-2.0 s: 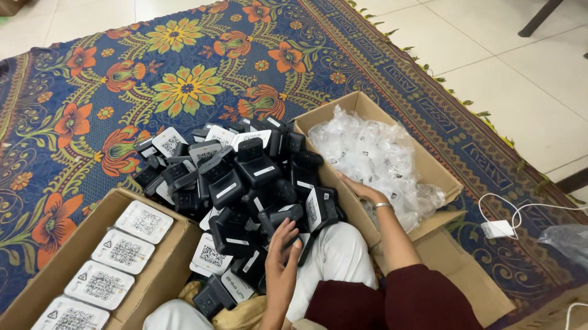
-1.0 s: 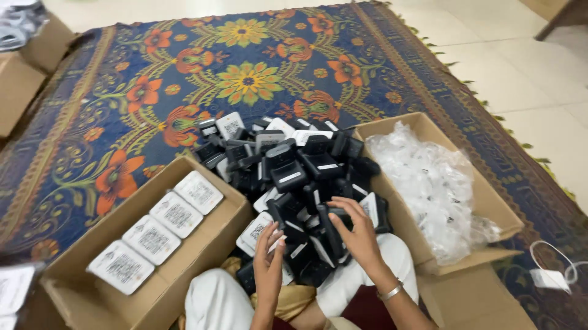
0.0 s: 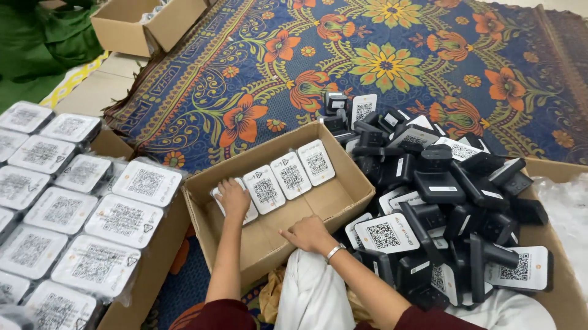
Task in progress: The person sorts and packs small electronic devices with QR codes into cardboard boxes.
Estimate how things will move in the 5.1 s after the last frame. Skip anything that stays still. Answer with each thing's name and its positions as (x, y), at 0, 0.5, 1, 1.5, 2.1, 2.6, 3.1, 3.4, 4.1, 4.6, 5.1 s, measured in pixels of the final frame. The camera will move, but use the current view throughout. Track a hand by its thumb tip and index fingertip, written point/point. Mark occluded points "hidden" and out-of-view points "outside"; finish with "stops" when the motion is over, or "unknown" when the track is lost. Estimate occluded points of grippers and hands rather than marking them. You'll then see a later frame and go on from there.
QR code device: (233, 201) (262, 236) (278, 215) (384, 246) (402, 272) (402, 271) (411, 291) (418, 294) (549, 236) (516, 216) (508, 216)
clear plastic bag: (232, 201) (262, 236) (278, 216) (407, 249) (439, 282) (433, 279) (433, 290) (441, 294) (414, 249) (425, 240) (524, 264)
left hand: (248, 190)/(232, 178) (267, 224)/(258, 216) (281, 212)/(271, 195) (356, 230)/(369, 229) (386, 246)/(393, 241) (391, 248)/(392, 239) (399, 257)/(405, 252) (401, 251)/(414, 253) (362, 238)/(371, 229) (381, 245)/(382, 233) (478, 276)/(477, 268)
right hand: (282, 232)/(295, 237) (281, 233)/(292, 238) (292, 250)/(296, 242) (552, 300)/(526, 277) (511, 294)/(506, 294) (495, 304)/(479, 282) (456, 306)/(455, 288) (466, 301)/(457, 291) outside (518, 239)/(533, 226) (540, 295)/(540, 273)

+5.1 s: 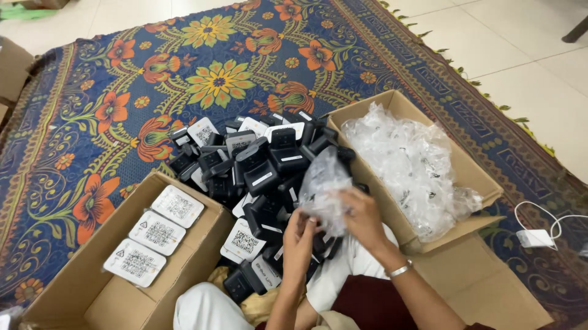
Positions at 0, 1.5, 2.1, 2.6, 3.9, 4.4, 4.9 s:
QR code device: (135, 262) (135, 262) (135, 262) (135, 262) (166, 270) (192, 238) (254, 246)
clear plastic bag: (324, 191) (412, 180) hidden hidden hidden hidden hidden
clear plastic bag: (135, 262) (135, 262) (135, 262) (135, 262) (166, 270) (209, 224) (264, 240)
left hand: (307, 218)/(310, 211) (319, 222)/(327, 215) (246, 223)/(247, 211) (144, 258)/(129, 251) (166, 261)/(155, 256) (151, 247)/(176, 232) (208, 240)/(233, 228)
right hand: (343, 207)/(333, 191) (395, 192)/(399, 186) (256, 202)/(249, 195) (173, 245)/(177, 242) (178, 257)/(188, 254) (225, 256)/(218, 247) (314, 219)/(305, 220)

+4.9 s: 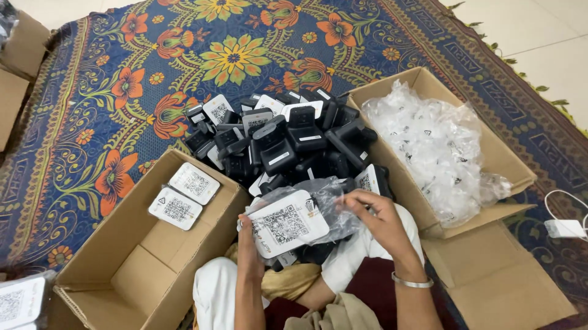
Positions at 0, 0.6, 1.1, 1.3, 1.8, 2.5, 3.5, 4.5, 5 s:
QR code device: (287, 225) (293, 235) (312, 232) (331, 212) (257, 212) (252, 241) (229, 240) stops
clear plastic bag: (300, 218) (299, 230) (251, 232) (250, 230) (192, 220) (220, 220) (387, 180) (400, 189) (399, 188)
left hand: (242, 216)/(264, 206) (248, 220)/(271, 208) (210, 222)/(233, 211) (185, 232)/(207, 216) (162, 261)/(169, 246) (182, 251)/(194, 239) (374, 200)/(368, 182) (387, 197)/(384, 185) (382, 204)/(378, 191)
right hand: (351, 200)/(341, 200) (315, 234)/(315, 211) (328, 221)/(321, 209) (348, 203)/(340, 194) (276, 225)/(262, 211) (268, 234)/(245, 241) (391, 185)/(399, 163) (376, 187)/(370, 187) (379, 188)/(374, 188)

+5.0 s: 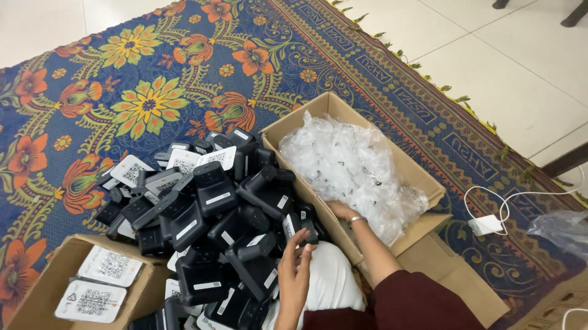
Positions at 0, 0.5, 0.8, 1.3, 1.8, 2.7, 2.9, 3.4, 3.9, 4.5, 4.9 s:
QR code device: (91, 302) (91, 302) (91, 302) (91, 302) (91, 302) (135, 296) (120, 308) (164, 307) (174, 312) outside outside
clear plastic bag: (91, 302) (91, 302) (91, 302) (91, 302) (91, 302) (134, 296) (118, 308) (163, 294) (174, 306) (179, 321) outside
left hand: (308, 246)/(304, 231) (285, 255)/(287, 241) (257, 267)/(261, 252) (135, 315)/(139, 298) outside/(76, 328) (128, 295)/(130, 289) (107, 304)/(91, 304) outside/(136, 303) outside/(152, 310) outside/(150, 324) outside
right hand: (323, 207)/(320, 206) (333, 197)/(330, 199) (323, 208)/(332, 192) (132, 308)/(122, 292) (137, 290)/(157, 277) (129, 285)/(149, 279) (128, 289)/(147, 284) (191, 282)/(185, 276) (213, 286)/(209, 282) (203, 325)/(197, 289) (192, 315)/(190, 292)

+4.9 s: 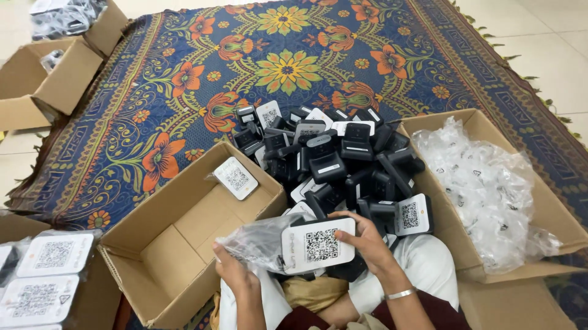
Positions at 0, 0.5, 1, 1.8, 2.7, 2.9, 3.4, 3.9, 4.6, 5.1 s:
QR code device: (319, 245) (285, 202) (288, 225) hidden hidden hidden hidden hidden hidden hidden
QR code device: (236, 178) (236, 178) (236, 178) (236, 178) (236, 178) (236, 178) (236, 178) (236, 178) (235, 169) (256, 186)
clear plastic bag: (260, 243) (221, 225) (250, 218) (462, 204) (454, 209) hidden hidden hidden hidden hidden
clear plastic bag: (234, 178) (234, 178) (234, 178) (234, 178) (234, 178) (234, 178) (234, 178) (234, 178) (234, 169) (256, 186)
left hand: (214, 244)/(232, 235) (192, 259)/(203, 246) (229, 238)/(243, 225) (436, 232)/(431, 209) (412, 227)/(407, 209) (404, 222)/(399, 205) (366, 216)/(362, 200) (284, 211)/(281, 197) (238, 176)/(231, 168) (250, 171)/(237, 168)
right hand: (334, 232)/(330, 217) (297, 224)/(283, 219) (300, 245)/(290, 203) (467, 200)/(461, 192) (445, 213)/(443, 208) (458, 208)/(460, 196) (474, 192)/(481, 182) (318, 183)/(313, 177) (255, 204)/(261, 205) (258, 200)/(263, 202)

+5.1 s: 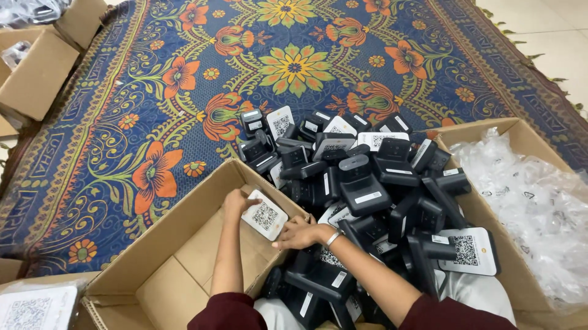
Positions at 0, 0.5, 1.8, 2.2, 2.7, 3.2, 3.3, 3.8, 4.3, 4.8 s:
QR code device: (265, 215) (261, 233) (369, 328) outside outside outside outside (466, 283) (341, 222) (338, 225)
clear plastic bag: (265, 215) (261, 233) (387, 325) outside outside outside (361, 329) (326, 314) outside (289, 317)
left hand: (259, 201)/(243, 197) (264, 230)/(254, 214) (314, 322)/(326, 295) outside/(317, 304) (311, 322)/(330, 312) (315, 327)/(324, 311) (311, 323)/(323, 309) outside/(261, 315) outside outside/(239, 316)
right hand: (276, 248)/(279, 244) (268, 242)/(273, 240) (447, 328)/(437, 318) outside outside/(426, 319) outside/(408, 322) outside/(408, 321) (508, 295)/(486, 278) (360, 247)/(343, 240) (367, 239)/(348, 234)

